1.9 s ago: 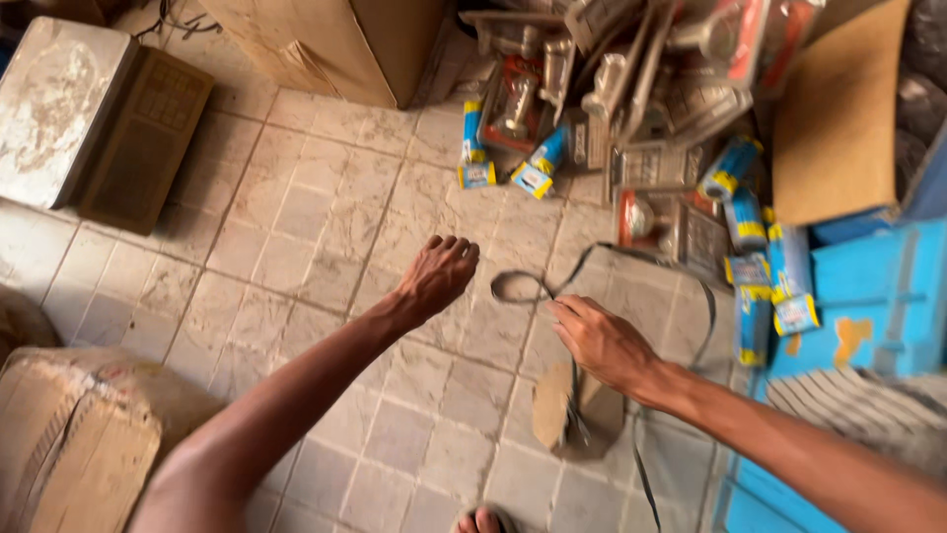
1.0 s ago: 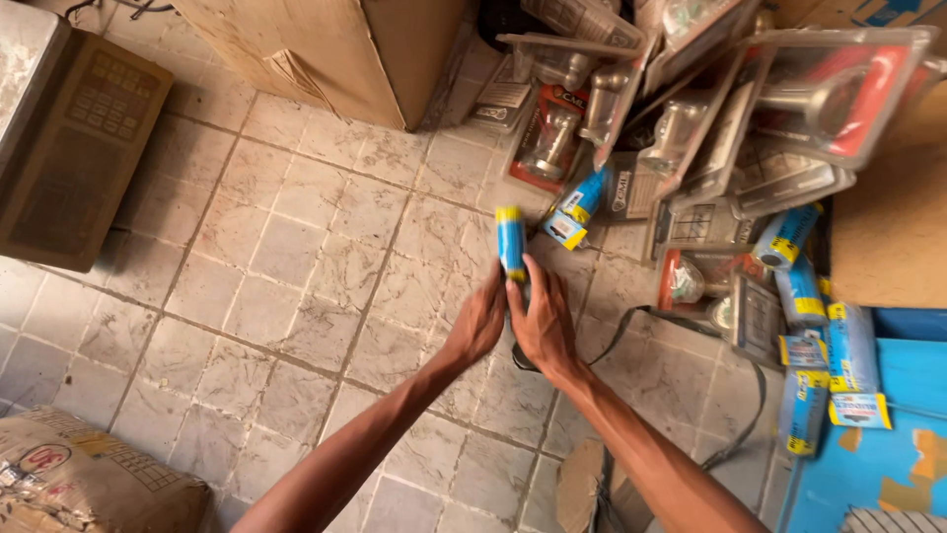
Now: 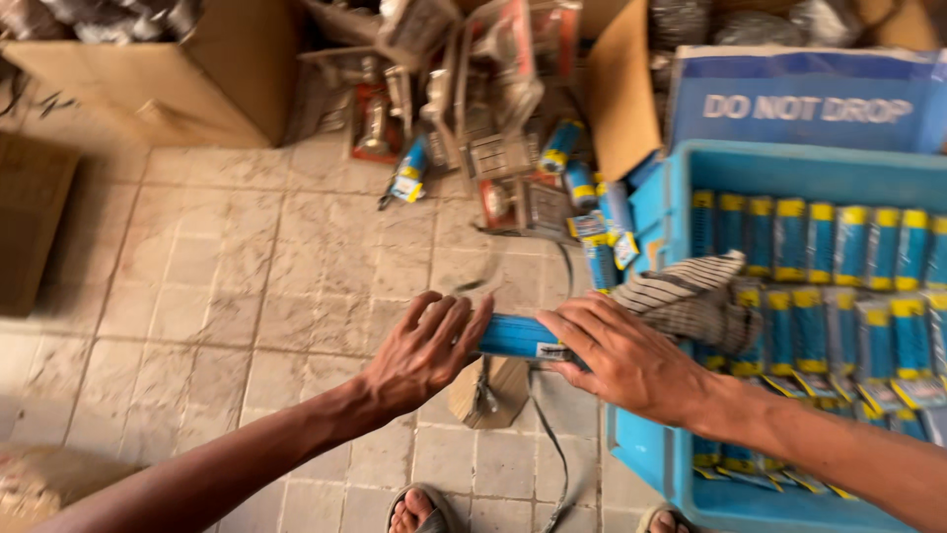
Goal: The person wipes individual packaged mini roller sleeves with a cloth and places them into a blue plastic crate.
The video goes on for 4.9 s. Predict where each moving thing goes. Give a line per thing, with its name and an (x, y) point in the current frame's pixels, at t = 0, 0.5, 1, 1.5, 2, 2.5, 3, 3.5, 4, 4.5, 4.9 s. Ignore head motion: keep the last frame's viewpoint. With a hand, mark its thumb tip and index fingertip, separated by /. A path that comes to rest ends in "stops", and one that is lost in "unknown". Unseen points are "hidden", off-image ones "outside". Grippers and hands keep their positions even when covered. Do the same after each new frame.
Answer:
blue and yellow packaged mini roller: (513, 336) (551, 320) (569, 342) (548, 385) (555, 367) (516, 308) (571, 349) (551, 334) (559, 375) (559, 363) (558, 376)
striped grey cloth: (688, 301) (656, 302) (578, 365) (610, 382) (621, 365) (632, 361) (598, 390) (685, 345) (676, 366) (651, 367) (663, 373)
left hand: (476, 330)/(492, 301) (481, 310)/(505, 282) (527, 343)/(545, 323) (501, 360)/(518, 346) (501, 350)/(512, 327) (455, 300)/(466, 277) (514, 352)/(527, 320) (500, 318)/(505, 292) (519, 350)/(531, 340) (510, 339)/(518, 326) (519, 348)/(530, 338)
right hand: (552, 361)/(534, 309) (695, 282)/(688, 276) (646, 405)/(591, 374) (667, 430)/(585, 413) (681, 414)/(608, 385) (680, 399)/(627, 376) (656, 391)/(617, 364) (708, 332)/(706, 342) (651, 441)/(591, 407) (656, 438)/(600, 407) (663, 429)/(587, 401)

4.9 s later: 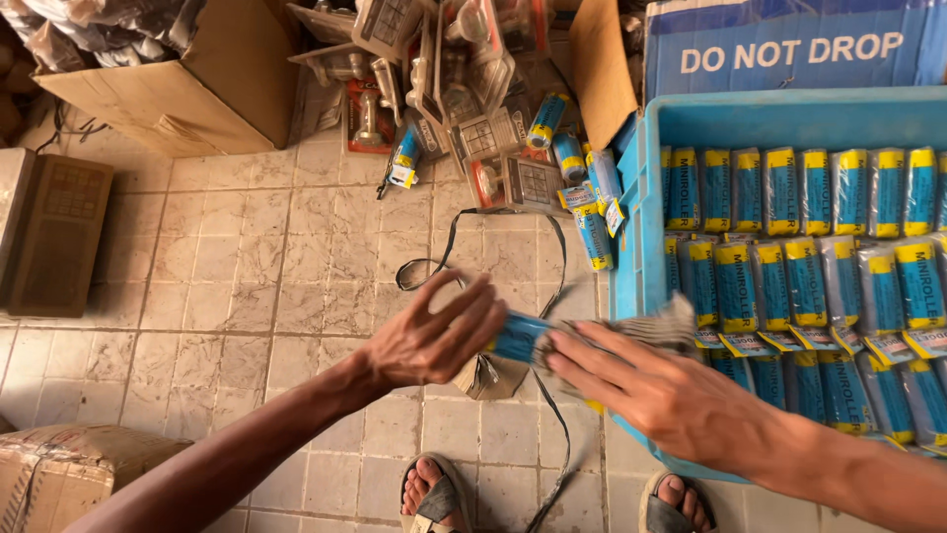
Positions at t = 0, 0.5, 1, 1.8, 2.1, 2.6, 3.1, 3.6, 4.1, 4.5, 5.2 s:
blue and yellow packaged mini roller: (521, 338) (543, 331) (524, 329) (514, 351) (558, 369) (866, 348) outside outside (934, 301) (906, 295) hidden
striped grey cloth: (644, 338) (669, 339) (610, 338) (678, 260) (634, 273) (653, 267) stops
left hand: (498, 319)/(504, 307) (499, 316)/(503, 301) (482, 318)/(492, 297) (464, 335)/(488, 313) (501, 346)/(528, 328) (836, 306)/(875, 290) (904, 264)/outside (926, 327)/outside (917, 337)/(939, 280) (904, 328)/(939, 272) (467, 267)/(475, 262)
right hand: (634, 387)/(556, 362) (646, 408)/(598, 383) (686, 360)/(605, 328) (683, 274)/(616, 256) (637, 321)/(609, 274) (860, 391)/(875, 324) outside (940, 342)/outside (867, 369)/(927, 292) (862, 376)/(928, 290) (522, 283)/(520, 283)

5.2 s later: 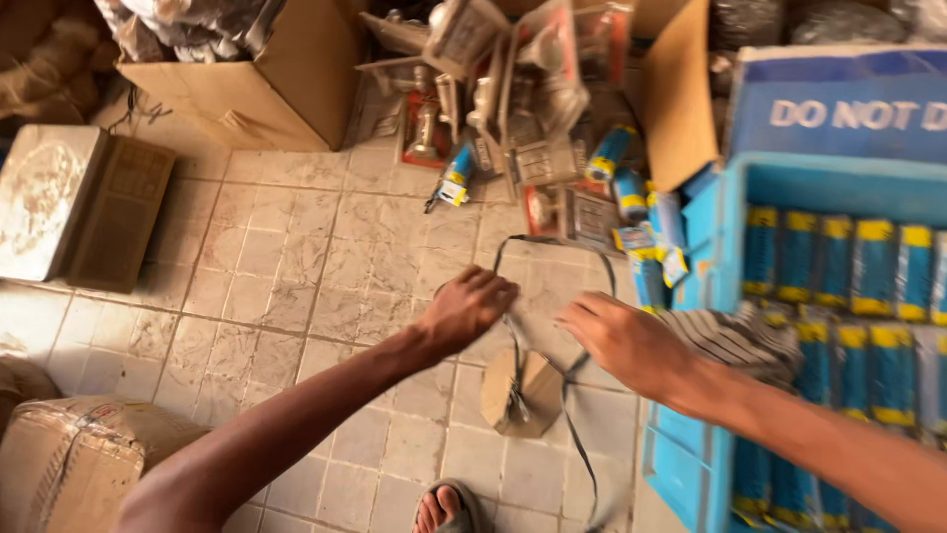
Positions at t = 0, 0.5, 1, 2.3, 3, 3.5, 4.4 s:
blue and yellow packaged mini roller: (459, 172) (468, 166) (453, 202) (581, 359) (621, 399) (649, 367) (598, 374)
striped grey cloth: (732, 343) (732, 343) (732, 343) (732, 343) (732, 343) (732, 343) (727, 322)
left hand: (507, 299)/(515, 296) (482, 202)/(466, 163) (441, 243)/(453, 220) (547, 352)/(573, 325) (607, 442)/(626, 431) (593, 380)/(611, 332) (538, 334)/(569, 316)
right hand: (564, 330)/(562, 328) (493, 236)/(476, 194) (484, 238)/(453, 211) (623, 402)/(614, 349) (633, 404)/(613, 356) (667, 376)/(670, 335) (735, 339)/(752, 297)

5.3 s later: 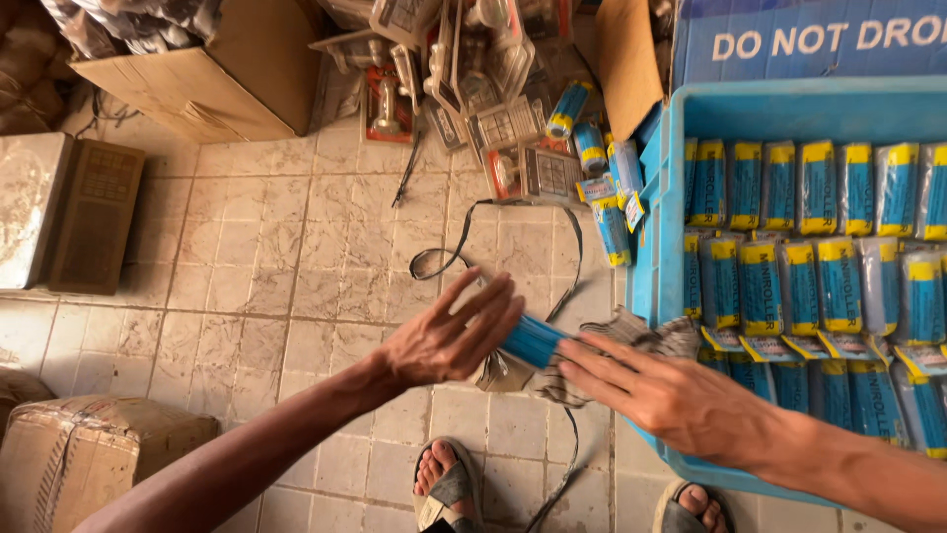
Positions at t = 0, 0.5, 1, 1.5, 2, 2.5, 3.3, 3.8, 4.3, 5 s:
blue and yellow packaged mini roller: (530, 341) (536, 317) (501, 272) (541, 296) (532, 306) (535, 329) (540, 330) (556, 327) (562, 313) (570, 294)
striped grey cloth: (621, 355) (625, 323) (645, 307) (611, 338) (685, 344) (629, 319) (600, 324) (621, 325) (597, 323) (640, 298)
left hand: (501, 327)/(522, 304) (497, 294)/(513, 280) (459, 269)/(466, 240) (510, 321)/(513, 268) (485, 296)/(497, 267) (499, 333)/(502, 305) (526, 344)/(550, 305) (531, 335)/(559, 303) (528, 328)/(543, 300) (532, 282)/(550, 257)
right hand: (632, 397)/(565, 370) (665, 375)/(595, 359) (681, 349)/(622, 325) (625, 336)/(602, 301) (679, 308)/(671, 271) (647, 363)/(582, 343) (616, 368)/(555, 336) (617, 391)/(556, 355) (609, 351)/(539, 323) (683, 307)/(615, 279)

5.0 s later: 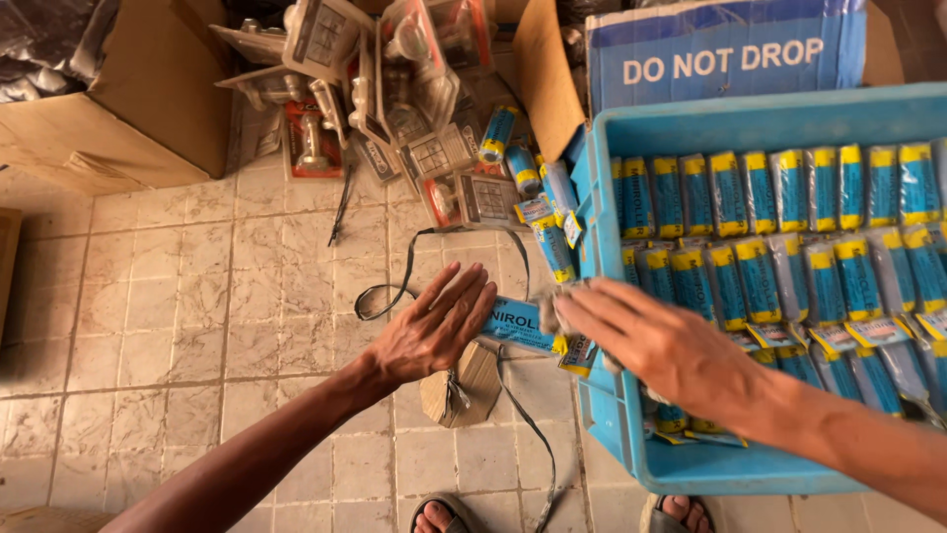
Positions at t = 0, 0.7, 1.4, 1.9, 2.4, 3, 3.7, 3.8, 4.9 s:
blue and yellow packaged mini roller: (518, 323) (494, 303) (700, 316) (901, 277) (880, 279) (887, 286) (884, 277) (884, 277) hidden
striped grey cloth: (584, 314) (636, 381) (630, 410) stops
left hand: (479, 315)/(494, 289) (448, 296)/(460, 277) (665, 286)/(707, 257) (870, 273)/(929, 227) (871, 289)/(894, 243) (869, 289)/(904, 251) (859, 291)/(901, 251) (850, 290)/(888, 263) (501, 210)/(494, 205)
right hand: (625, 325)/(559, 305) (642, 421)/(583, 402) (701, 380)/(710, 319) (937, 333)/outside (904, 319)/(901, 267) (929, 327)/(920, 268) (889, 316)/(901, 267) (906, 332)/(912, 276) (520, 205)/(512, 187)

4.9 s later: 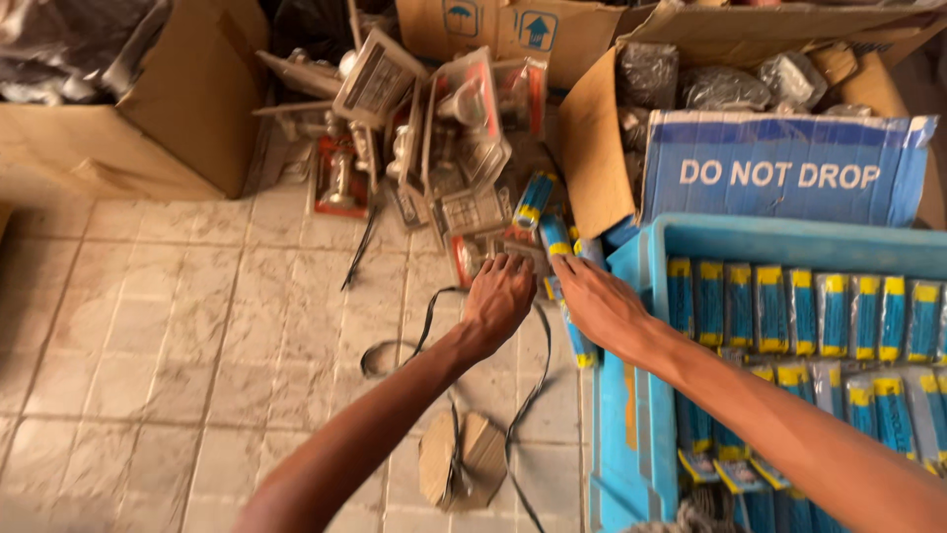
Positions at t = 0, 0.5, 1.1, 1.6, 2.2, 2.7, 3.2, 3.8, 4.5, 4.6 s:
blue and yellow packaged mini roller: (533, 200) (529, 241) (524, 307) (590, 499) (581, 449) (581, 496) (584, 490) (587, 482) (576, 444) (580, 448)
striped grey cloth: (688, 518) (688, 518) (688, 518) (688, 518) (645, 507) (655, 460) (636, 453) (649, 462) (654, 452) (656, 454)
left hand: (534, 280)/(528, 274) (535, 223)/(529, 200) (501, 327)/(513, 290) (531, 478)/(556, 435) (503, 417)/(539, 405) (551, 474)/(576, 458) (557, 516)/(559, 467) (519, 450)/(537, 428) (509, 431)/(522, 403) (513, 434)/(526, 402)
right hand: (559, 282)/(553, 261) (562, 238)/(539, 196) (547, 325)/(534, 293) (643, 498)/(599, 446) outside outside/(601, 515) outside/(597, 524) outside/(679, 505) outside/(647, 504) outside/(641, 514)

